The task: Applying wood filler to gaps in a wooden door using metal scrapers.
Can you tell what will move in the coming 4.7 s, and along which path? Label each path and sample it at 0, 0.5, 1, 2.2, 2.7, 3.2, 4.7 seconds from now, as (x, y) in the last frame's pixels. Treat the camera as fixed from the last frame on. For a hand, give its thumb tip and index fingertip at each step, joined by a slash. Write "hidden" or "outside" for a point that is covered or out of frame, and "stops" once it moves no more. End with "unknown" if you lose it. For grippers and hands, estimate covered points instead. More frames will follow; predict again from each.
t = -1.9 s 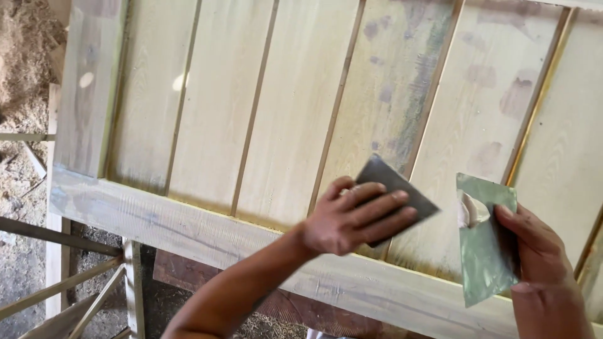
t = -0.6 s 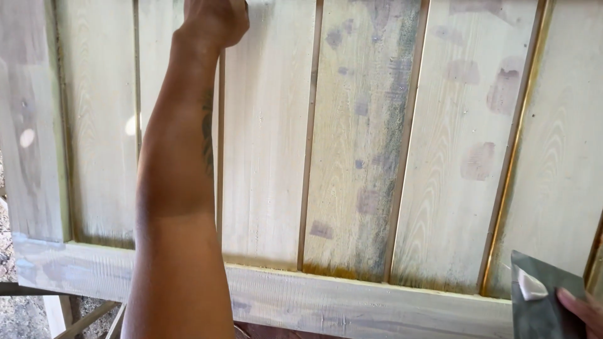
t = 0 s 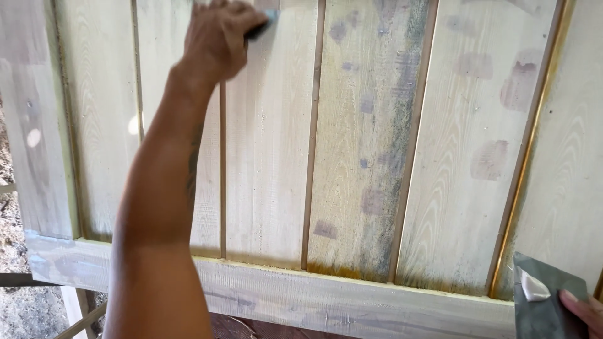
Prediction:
small metal scraper: (247, 21) (249, 41) (252, 61) (259, 85) outside outside outside
wide metal scraper with filler blob: (549, 303) (545, 311) (540, 318) hidden (473, 224) (515, 317) outside
left hand: (242, 20)/(263, 20) outside/(235, 2) (249, 65)/(264, 62) (250, 84)/(271, 76) outside outside outside

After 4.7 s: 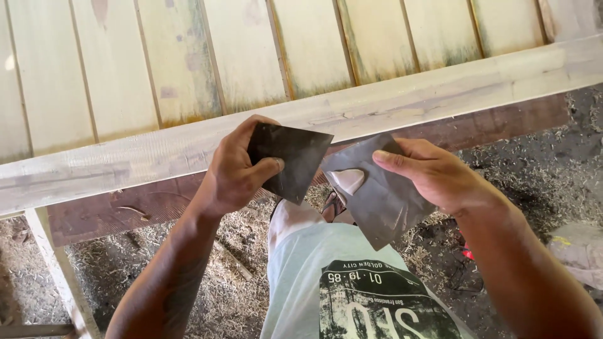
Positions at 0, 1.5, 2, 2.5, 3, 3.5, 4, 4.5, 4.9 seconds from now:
small metal scraper: (287, 160) (353, 199) (344, 193) (371, 198) (202, 178) (102, 121) (131, 45) (161, 33) (172, 85)
wide metal scraper with filler blob: (379, 190) (372, 158) (387, 179) (391, 178) (298, 152) (219, 134) (297, 145) (340, 188) (333, 174)
left hand: (279, 161)/(281, 133) (347, 198)/(346, 174) (351, 207)/(358, 182) (358, 231)/(381, 221) (215, 208)/(204, 187) (101, 153)/(122, 129) (122, 51)/(142, 43) (151, 37)/(167, 33) (173, 91)/(181, 82)
right hand: (382, 153)/(370, 165) (399, 128)/(386, 135) (410, 180)/(392, 148) (406, 157)/(385, 160) (302, 126)/(291, 122) (219, 103)/(219, 104) (304, 125)/(299, 126) (352, 172)/(347, 171) (344, 157)/(338, 157)

